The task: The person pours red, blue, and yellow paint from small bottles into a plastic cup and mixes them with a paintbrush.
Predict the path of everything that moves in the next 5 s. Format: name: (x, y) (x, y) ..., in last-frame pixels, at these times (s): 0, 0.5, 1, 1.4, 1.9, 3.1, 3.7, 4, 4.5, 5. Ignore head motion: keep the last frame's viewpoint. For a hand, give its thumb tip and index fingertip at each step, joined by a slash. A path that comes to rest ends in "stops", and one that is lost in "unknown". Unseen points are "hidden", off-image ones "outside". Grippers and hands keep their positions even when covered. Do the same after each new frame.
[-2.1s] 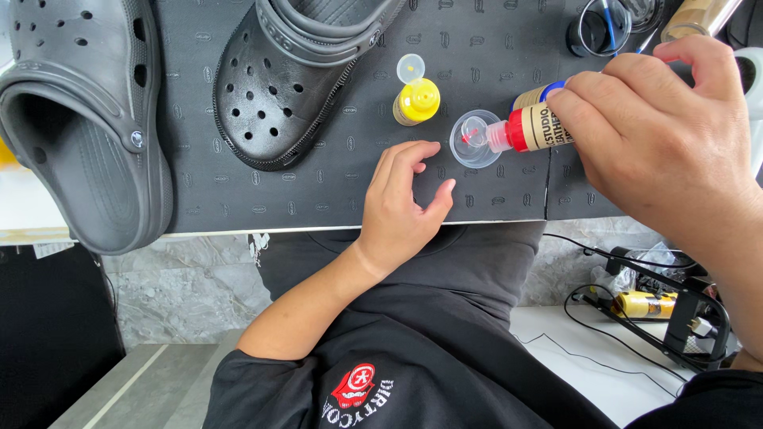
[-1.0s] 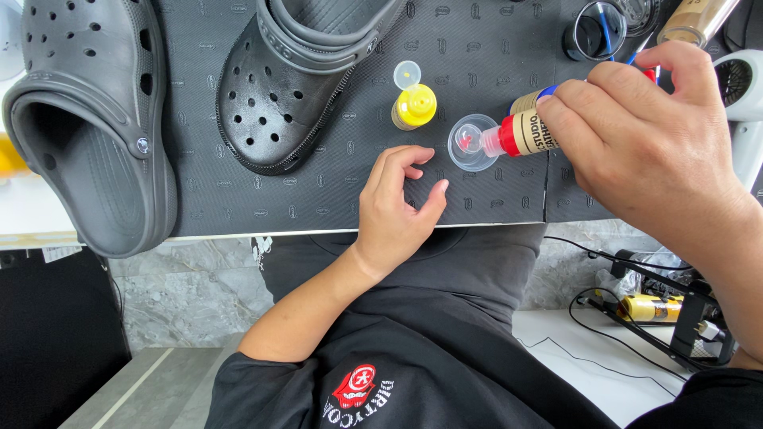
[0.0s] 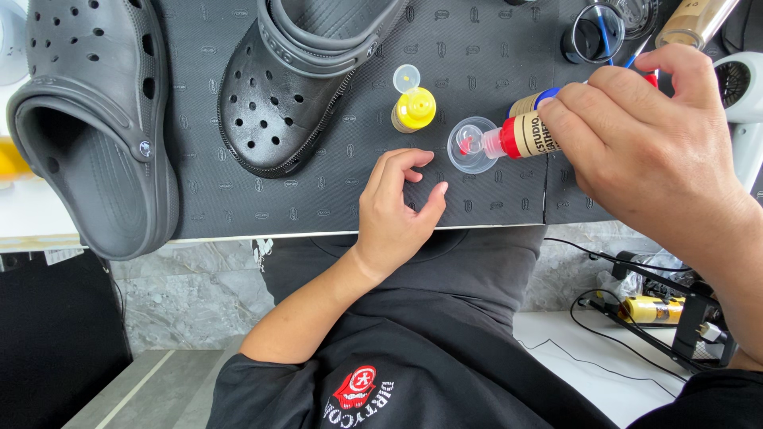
red paint bottle: (539, 132) (542, 131) (559, 134) (568, 141) (666, 84) (507, 25) stops
blue paint bottle: (532, 102) (532, 102) (532, 102) (532, 102) (532, 102) (545, 111) (546, 111) (539, 108) (527, 120) (529, 123)
right hand: (576, 129)/(556, 111) (579, 129)/(558, 106) (582, 139)/(573, 110) (578, 154)/(582, 116) (617, 125)/(659, 53) (529, 137)/(574, 82) (556, 124)/(539, 92) (550, 108)/(532, 91) (547, 120)/(528, 103) (548, 126)/(528, 105)

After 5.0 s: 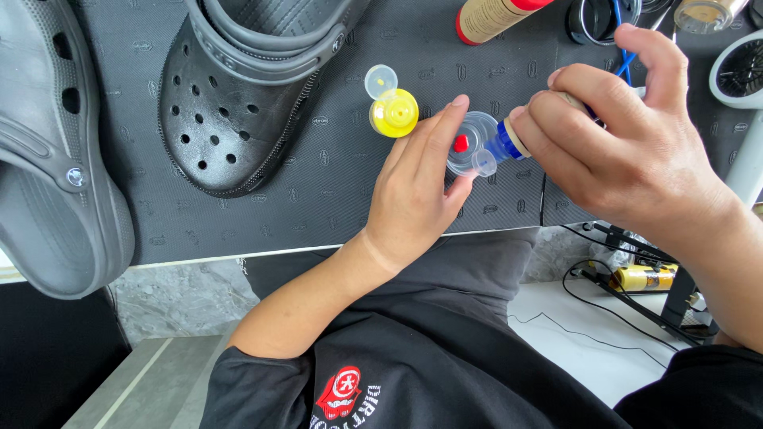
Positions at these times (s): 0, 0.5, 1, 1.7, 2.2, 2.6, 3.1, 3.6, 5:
right hand: (544, 139)/(521, 117) (537, 142)/(516, 118) (536, 138)/(515, 112) (527, 138)/(512, 116) (529, 139)/(512, 116) (527, 137)/(510, 117) (528, 132)/(515, 115) (529, 127)/(516, 112) (534, 135)/(519, 118)

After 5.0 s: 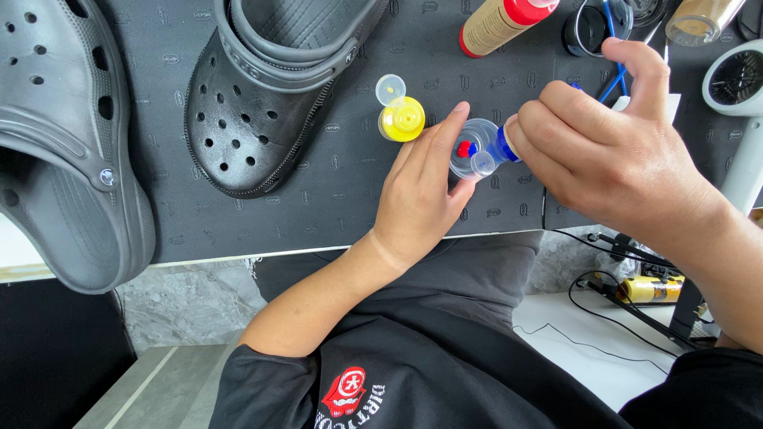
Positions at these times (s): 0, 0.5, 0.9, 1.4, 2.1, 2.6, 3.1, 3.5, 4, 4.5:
blue paint bottle: (522, 136) (534, 138) (561, 111) (554, 79) (545, 79) stops
yellow paint bottle: (402, 119) (402, 119) (402, 119) (402, 119) (483, 218) (557, 169) (543, 163) (537, 164) (530, 164) (531, 167)
left hand: (472, 177)/(463, 106) (472, 179)/(461, 105) (475, 192)/(470, 121) (436, 177)/(387, 111) (508, 268)/(474, 177) (476, 204)/(492, 116) (476, 208)/(471, 103) (482, 203)/(473, 103) (485, 197)/(472, 104) (484, 196)/(470, 104)
right hand: (537, 141)/(523, 124) (548, 145)/(539, 115) (539, 141)/(566, 88) (541, 108)/(575, 51) (492, 257)/(520, 202) (558, 190)/(568, 143) (563, 164)/(542, 136) (560, 167)/(535, 144) (545, 169)/(519, 150) (546, 173)/(518, 155)

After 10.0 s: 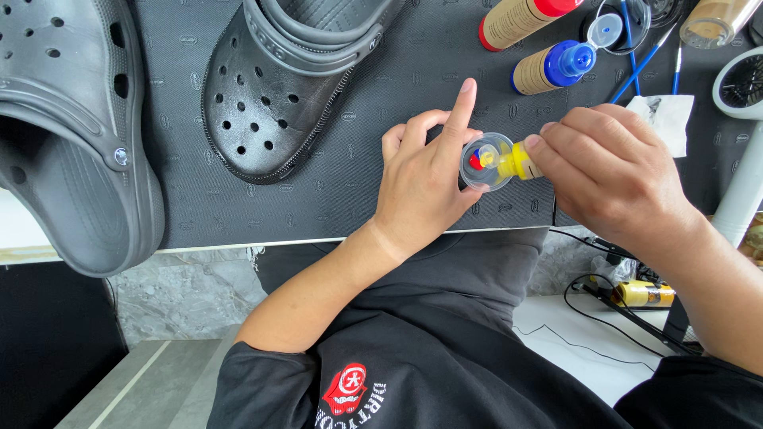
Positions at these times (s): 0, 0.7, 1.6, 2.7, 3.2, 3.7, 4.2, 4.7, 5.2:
yellow paint bottle: (535, 158) (553, 155) (557, 159) (560, 261) (566, 252) (556, 261) (569, 263) (562, 273) (532, 271)
white paint-stained tissue: (663, 120) (663, 120) (663, 120) (649, 157) (639, 175) (625, 175) (591, 244) (587, 259) (546, 271)
left hand: (485, 188)/(468, 86) (484, 189)/(472, 88) (488, 194)/(494, 96) (564, 272)/(573, 235) (571, 263)/(581, 233) (565, 273)/(574, 237) (566, 269)/(585, 240) (560, 266)/(586, 246) (519, 255)/(547, 255)
right hand: (557, 165)/(533, 138) (536, 170)/(556, 130) (527, 184)/(558, 138) (617, 180)/(682, 154) (643, 180)/(663, 157) (613, 199)/(637, 168) (606, 236)/(611, 221) (565, 289)/(618, 263) (548, 278)/(585, 279)

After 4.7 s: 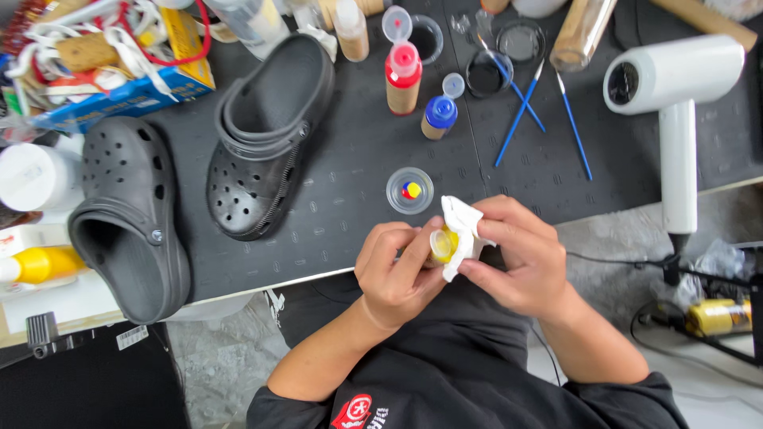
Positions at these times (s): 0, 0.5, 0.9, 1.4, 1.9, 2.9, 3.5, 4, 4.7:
yellow paint bottle: (442, 247) (409, 246) (396, 241) (402, 245) (410, 271) (396, 229) (339, 203) (355, 171) (362, 85)
white paint-stained tissue: (461, 234) (416, 244) (434, 243) (441, 228) (440, 273) (469, 197) (496, 181) (602, 97) (443, 2)
left hand: (454, 247)/(434, 217) (412, 242)/(395, 224) (412, 236)/(383, 217) (421, 245)/(394, 220) (436, 272)/(421, 234) (418, 242)/(382, 197) (356, 213)/(311, 165) (375, 180)/(329, 132) (379, 99)/(323, 40)
right hand: (459, 263)/(472, 227) (422, 249)/(426, 235) (437, 250)/(436, 240) (454, 233)/(443, 224) (447, 268)/(427, 263) (484, 199)/(480, 182) (503, 176)/(503, 169) (611, 95)/(610, 82) outside

